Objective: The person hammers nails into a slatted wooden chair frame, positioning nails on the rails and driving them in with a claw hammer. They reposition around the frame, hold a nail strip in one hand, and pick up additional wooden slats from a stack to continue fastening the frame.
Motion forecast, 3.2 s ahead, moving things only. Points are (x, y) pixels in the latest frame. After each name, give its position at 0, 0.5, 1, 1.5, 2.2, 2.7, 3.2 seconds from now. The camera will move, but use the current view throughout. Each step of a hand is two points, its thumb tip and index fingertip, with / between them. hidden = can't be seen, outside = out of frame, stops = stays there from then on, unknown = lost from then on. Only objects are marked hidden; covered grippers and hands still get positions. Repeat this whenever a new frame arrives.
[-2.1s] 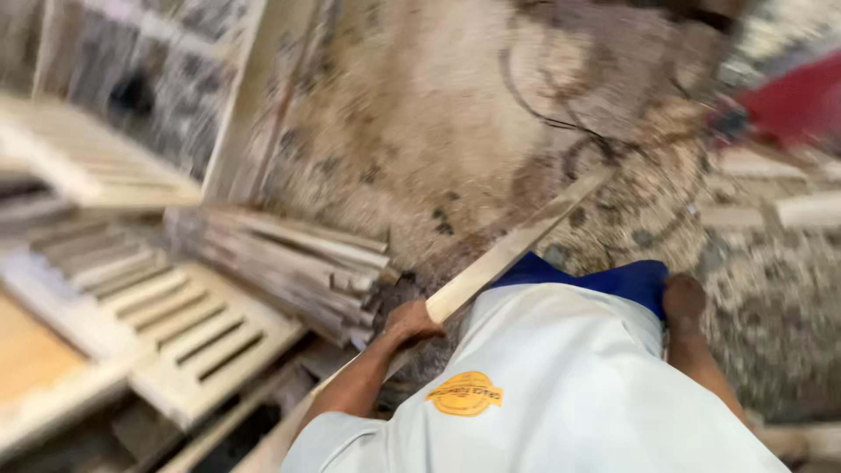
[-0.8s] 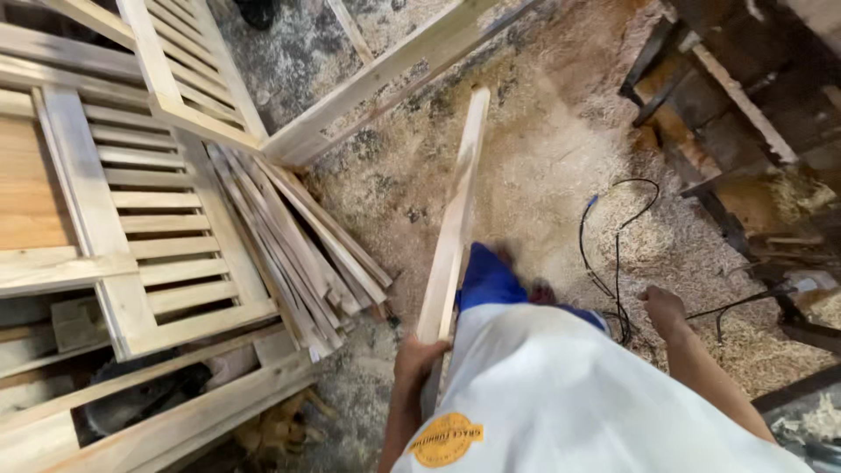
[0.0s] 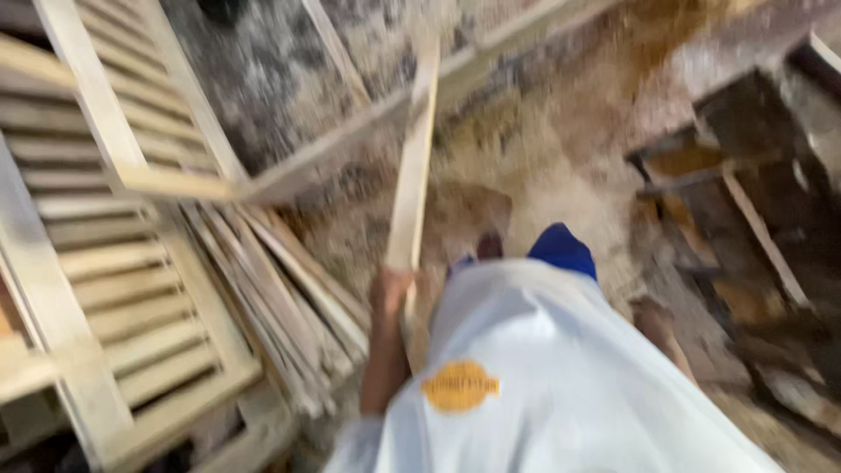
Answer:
long pale wooden slat: (406, 230) (412, 181) (424, 26) outside outside outside outside
left hand: (420, 267)/(394, 266) (424, 222)/(406, 229) (432, 44)/(425, 58) outside outside outside outside
right hand: (627, 288)/(620, 288) (587, 200)/(582, 207) (608, 89)/(598, 106) (603, 110)/(585, 118) (612, 104)/(584, 113) (556, 58)/(535, 76) (491, 82)/(490, 74)

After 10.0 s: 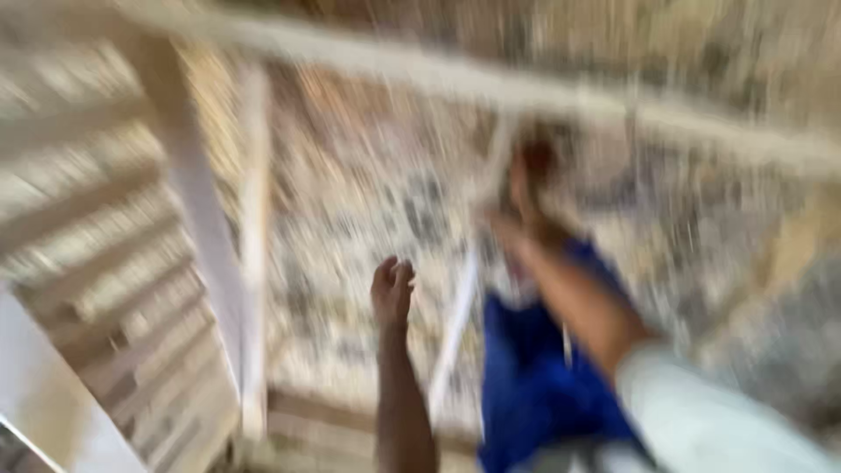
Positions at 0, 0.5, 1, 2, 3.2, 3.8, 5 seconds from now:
long pale wooden slat: (467, 279) (482, 238) (464, 254) (457, 262) (457, 264) stops
claw hammer with dark handle: hidden hidden hidden (423, 180) (450, 183) (414, 178) (416, 187)
right hand: (464, 205)/(469, 197) (456, 184)/(464, 172) (446, 206)/(463, 201) (449, 189)/(455, 205) (457, 189)/(459, 210) stops

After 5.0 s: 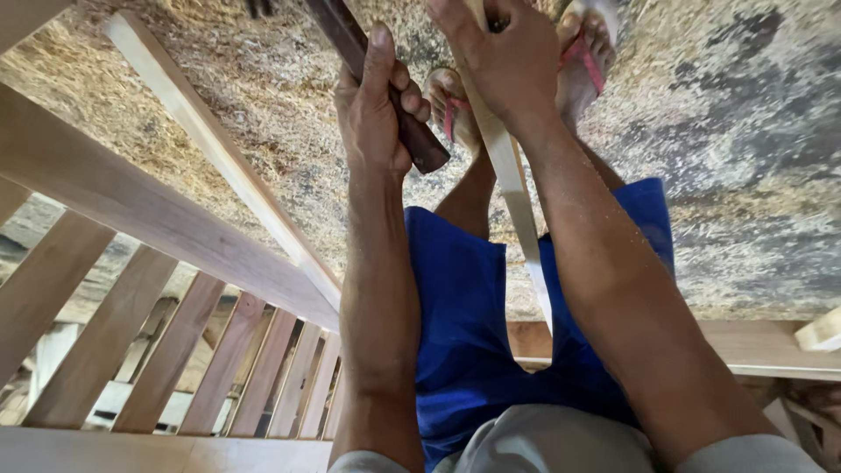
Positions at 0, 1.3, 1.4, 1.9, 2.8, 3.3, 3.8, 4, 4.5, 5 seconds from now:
long pale wooden slat: (506, 164) (491, 82) (489, 65) (471, 32) stops
claw hammer with dark handle: (357, 55) (356, 115) (354, 100) (380, 82) (371, 92) (333, 95) (347, 121) (296, 98) outside outside
left hand: (380, 36)/(384, 63) (400, 129)/(394, 149) (396, 119)/(390, 137) (426, 96)/(419, 114) (414, 104)/(405, 133) (383, 119)/(374, 145) (394, 145)/(380, 168) (352, 144)/(336, 168) outside outside
right hand: (440, 4)/(473, 43) outside outside outside outside unknown

